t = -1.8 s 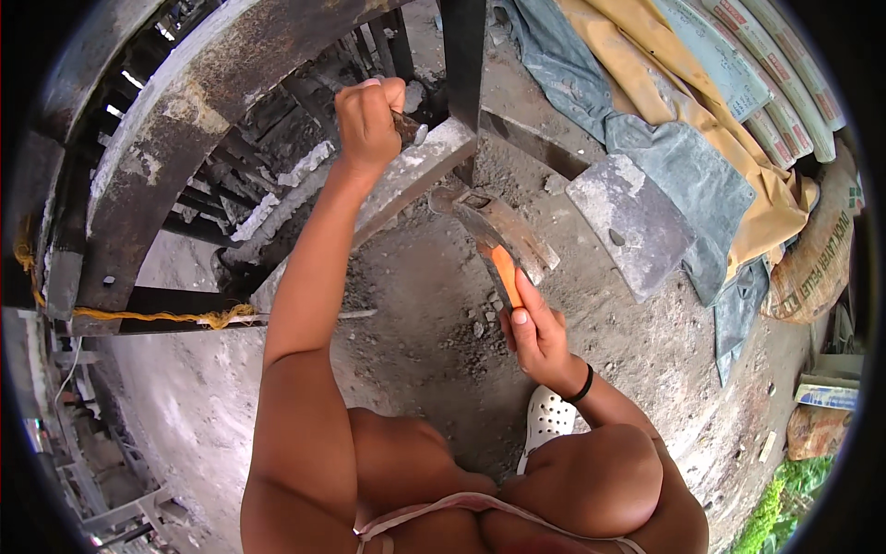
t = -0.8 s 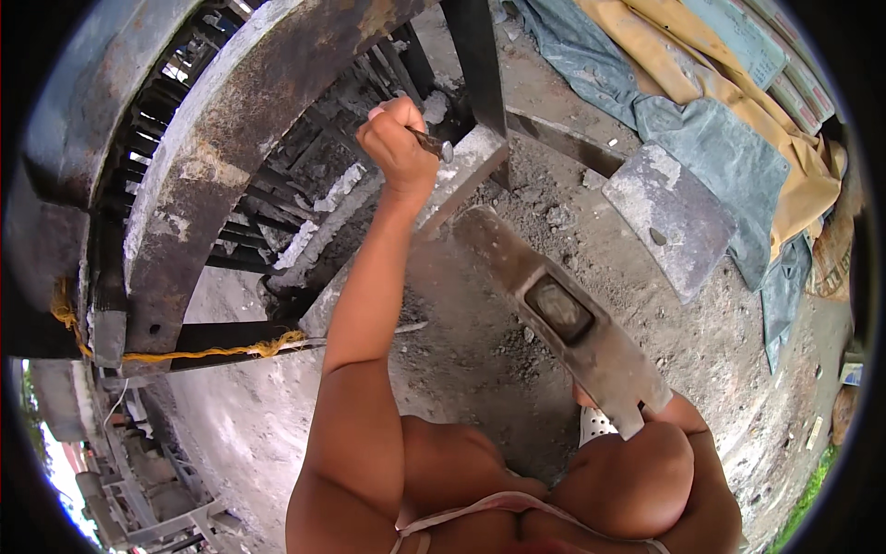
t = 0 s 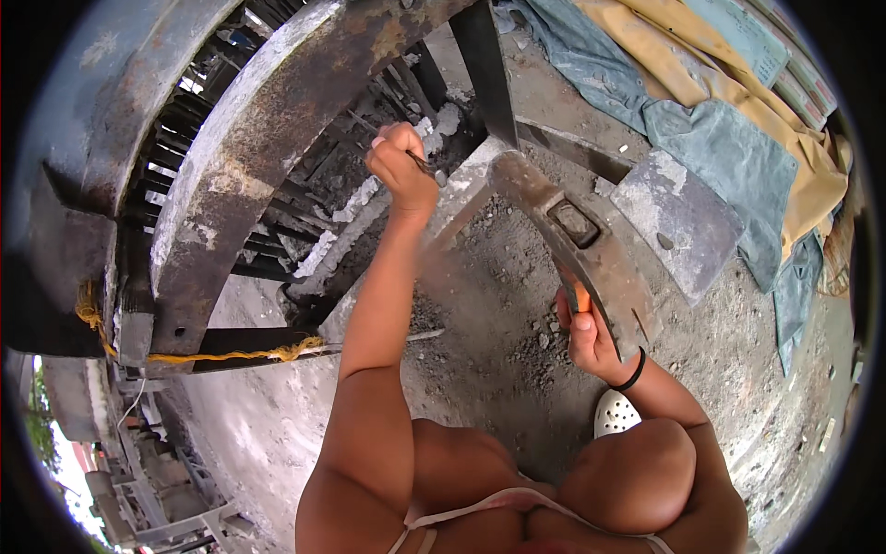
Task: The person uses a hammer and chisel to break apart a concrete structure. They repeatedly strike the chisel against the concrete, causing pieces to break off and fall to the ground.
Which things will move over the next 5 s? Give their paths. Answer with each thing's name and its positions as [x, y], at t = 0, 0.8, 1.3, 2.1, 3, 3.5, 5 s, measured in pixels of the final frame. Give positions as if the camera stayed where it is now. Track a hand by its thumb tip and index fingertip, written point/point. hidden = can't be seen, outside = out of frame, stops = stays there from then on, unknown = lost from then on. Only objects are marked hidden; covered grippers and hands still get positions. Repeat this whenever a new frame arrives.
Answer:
claw hammer with orange handle: [574, 256] [535, 271] [528, 276] [504, 208] [560, 258] [550, 317] [525, 271]
long flat steel chisel: [418, 162] [434, 166] [423, 156] [407, 141] [454, 161] [433, 160] [432, 178]
left hand: [400, 134]/[405, 159] [409, 133]/[418, 164] [402, 122]/[405, 153] [377, 115]/[395, 148] [444, 129]/[434, 156] [417, 130]/[421, 162] [416, 150]/[418, 177]
right hand: [568, 311]/[563, 275] [569, 324]/[570, 283] [568, 325]/[571, 283] [544, 279]/[538, 235] [576, 318]/[563, 281] [562, 331]/[568, 293] [555, 319]/[559, 281]

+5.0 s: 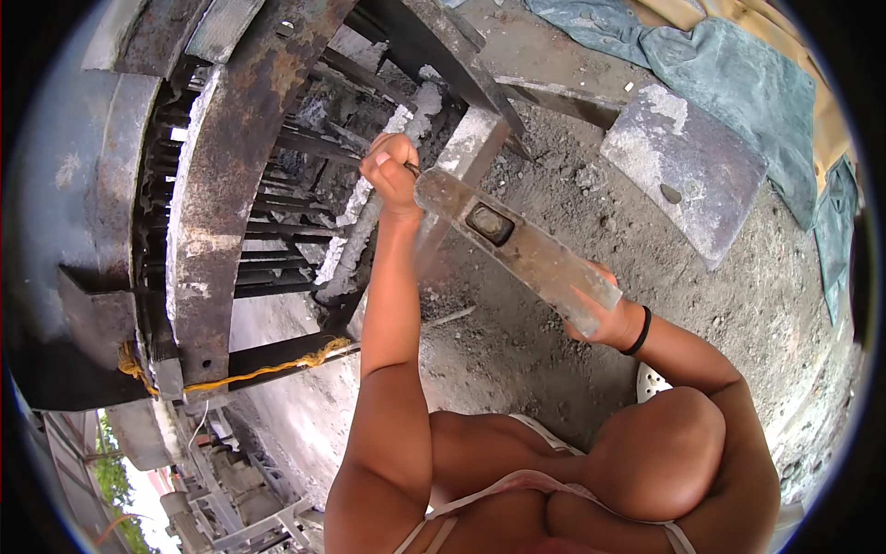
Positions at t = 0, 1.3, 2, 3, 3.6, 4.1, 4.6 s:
claw hammer with orange handle: [515, 249] [622, 364] [568, 299] [421, 293] [535, 272] [528, 285] [563, 287]
long flat steel chisel: [411, 168] [398, 140] [367, 155] [349, 174] [401, 176] [384, 172] [373, 173]
left hand: [384, 146]/[401, 169] [362, 121]/[383, 139] [346, 125]/[340, 142] [315, 157]/[348, 165] [370, 150]/[390, 166] [347, 148]/[372, 165] [334, 154]/[358, 158]
right hand: [559, 295]/[550, 257] [578, 333]/[565, 309] [556, 323]/[536, 293] [480, 283]/[433, 278] [553, 313]/[536, 290] [558, 323]/[543, 291] [561, 323]/[539, 307]

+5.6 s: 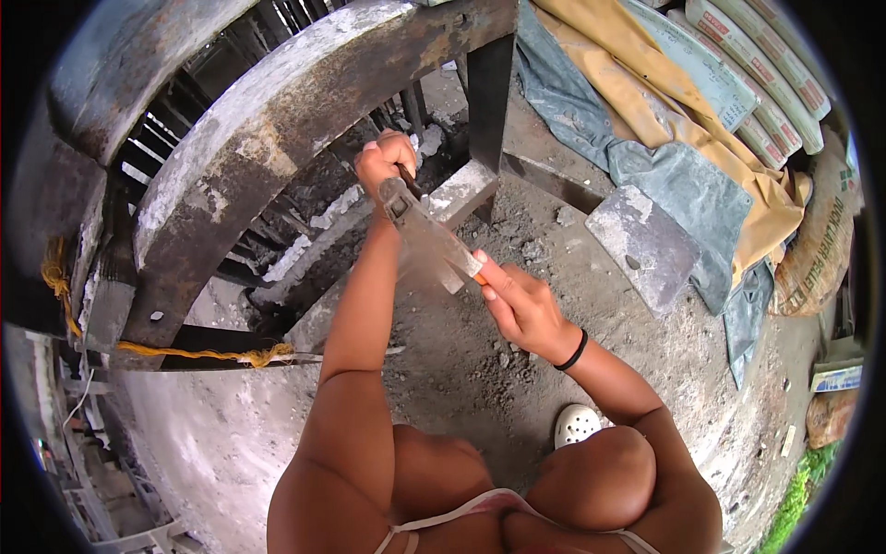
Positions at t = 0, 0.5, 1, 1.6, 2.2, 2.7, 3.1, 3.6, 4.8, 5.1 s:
claw hammer with orange handle: [440, 249] [477, 324] [449, 247] [523, 282] [522, 297] [505, 319] [512, 345] hidden [536, 404] [545, 387]
long flat steel chisel: [408, 180] [387, 178] [417, 182] [455, 189] [421, 183] [445, 222] [486, 284] [482, 366] [420, 333] [439, 335]
left hand: [376, 146]/[397, 173] [344, 147]/[383, 170] [327, 144]/[366, 160] [432, 144]/[433, 168] [392, 126]/[401, 164] [457, 166]/[442, 204] [573, 273]/[509, 297] [563, 428]/[516, 433] [501, 360]/[500, 365] [522, 360]/[501, 367]
right hand: [494, 306]/[484, 269] [492, 326]/[492, 304] [489, 300]/[486, 262] [537, 331]/[537, 295] [541, 347]/[542, 309] [529, 350]/[523, 319] [535, 364]/[531, 340] [526, 376]/[525, 358] [553, 425]/[562, 417] [565, 389]/[571, 378]

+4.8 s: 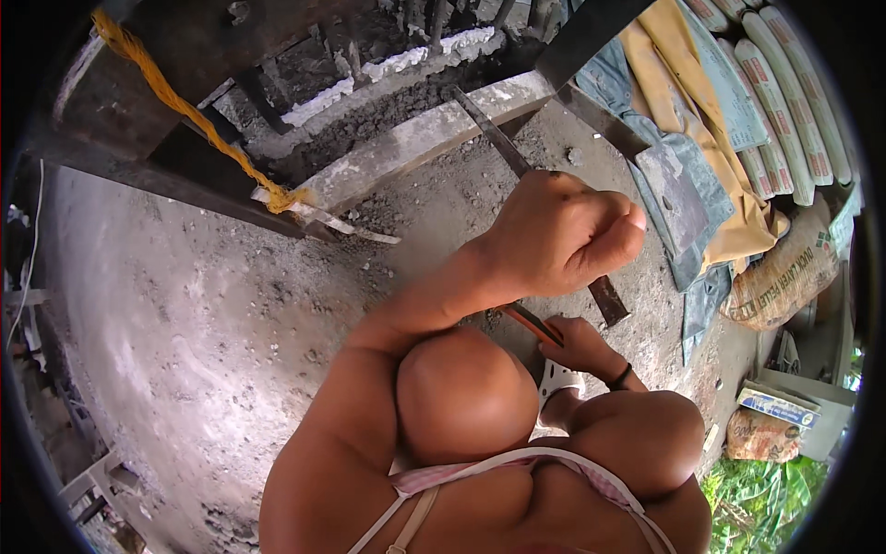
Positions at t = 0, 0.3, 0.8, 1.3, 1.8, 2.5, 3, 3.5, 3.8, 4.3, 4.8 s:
claw hammer with orange handle: [527, 321] [536, 306] [548, 284] [581, 294] [565, 281] [559, 204] [561, 197] [549, 151] [584, 173] [564, 148] [572, 175]
long flat steel chisel: [533, 187] [550, 195] [700, 189] [727, 201] [623, 75] [574, 54] [575, 36] [570, 39] [561, 30] [561, 57] [563, 44]
left hand: [640, 223]/[612, 237] [635, 236]/[597, 245] [738, 294]/[689, 290] [753, 314]/[740, 307] [640, 101]/[603, 104] [588, 22]/[562, 36] [584, 20]/[565, 42] [571, 3]/[561, 39] outside/[554, 27] [566, 3]/[553, 39] [563, 4]/[553, 41]
right hand: [545, 345]/[550, 339] [558, 311]/[562, 302] [567, 304]/[566, 290] [593, 312]/[591, 308] [583, 309]/[578, 300] [578, 247]/[569, 228] [576, 231]/[564, 205] [574, 195]/[561, 177] [604, 207]/[587, 183] [588, 198]/[573, 176] [585, 201]/[573, 181]

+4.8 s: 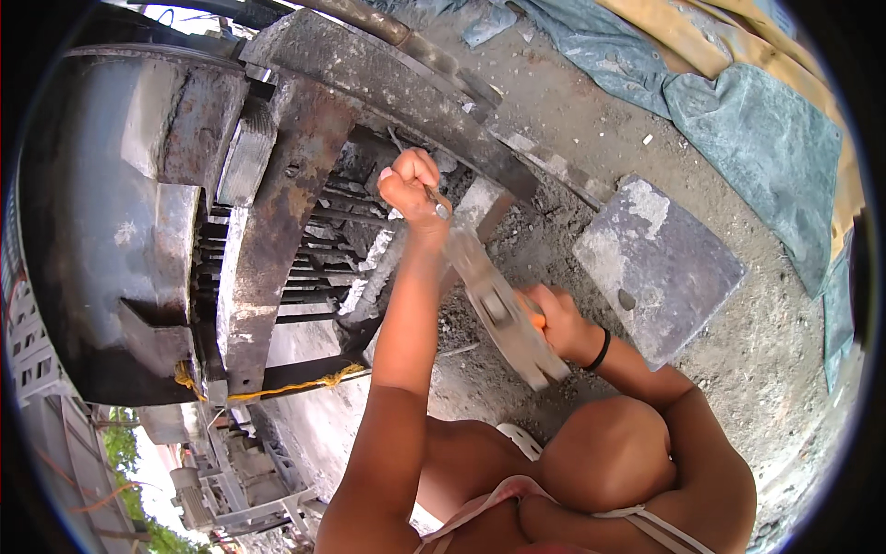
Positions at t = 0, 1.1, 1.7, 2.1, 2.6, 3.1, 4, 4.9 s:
claw hammer with orange handle: [505, 307] [521, 304] [516, 293] [476, 282] [515, 360] [479, 271] [487, 253] [527, 349]
long flat steel chisel: [426, 187] [436, 201] [431, 181] [420, 181] [417, 182] [413, 181] [401, 173] [442, 195]
left hand: [382, 168]/[423, 187] [391, 175]/[426, 190] [387, 165]/[428, 178] [378, 166]/[415, 181] [378, 168]/[412, 181] [365, 168]/[413, 183] [362, 166]/[406, 178] [429, 167]/[436, 192]
right hand: [515, 335]/[521, 304] [521, 345]/[525, 328] [520, 332]/[523, 305] [505, 332]/[515, 306] [514, 356]/[515, 322] [505, 324]/[511, 304] [505, 302]/[515, 292] [521, 373]/[521, 340]

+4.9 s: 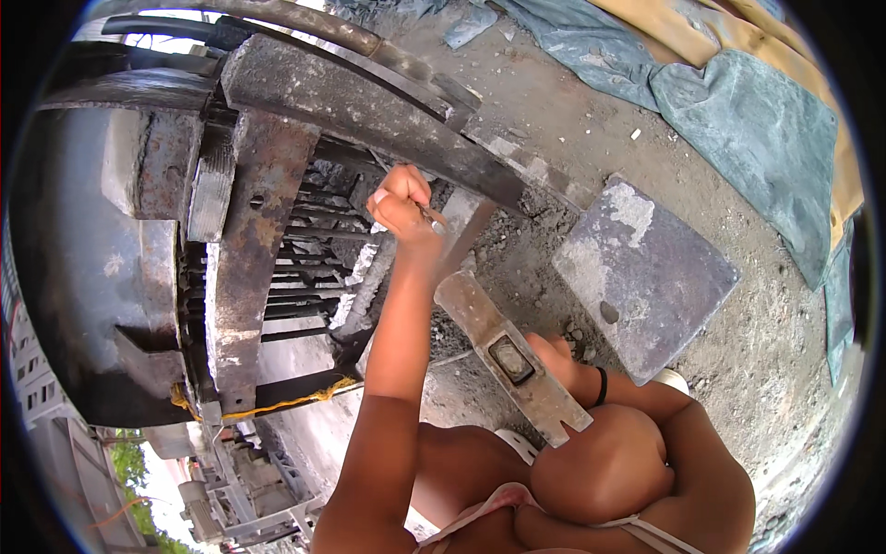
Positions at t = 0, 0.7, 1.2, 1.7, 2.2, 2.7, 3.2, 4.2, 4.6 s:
claw hammer with orange handle: [514, 360] [505, 330] [506, 307] [514, 332] [506, 278] [534, 339] [541, 366] [582, 370] [591, 356]
long flat steel chisel: [418, 208] [405, 192] [399, 192] [403, 198] [393, 215] [407, 210] [422, 206] [404, 260] [367, 394]
left hand: [403, 180]/[412, 205] [365, 174]/[406, 186] [356, 177]/[397, 187] [357, 177]/[398, 190] [347, 195]/[389, 207] [384, 186]/[424, 200] [383, 194]/[420, 202] [350, 273]/[406, 277] [324, 372]/[378, 367]
right hand: [508, 385]/[507, 351] [508, 369]/[506, 344] [510, 349]/[513, 328] [506, 358]/[507, 328] [501, 335]/[508, 323] [510, 365]/[505, 344] [523, 374]/[514, 345] [525, 389]/[528, 370] [546, 413]/[541, 391]

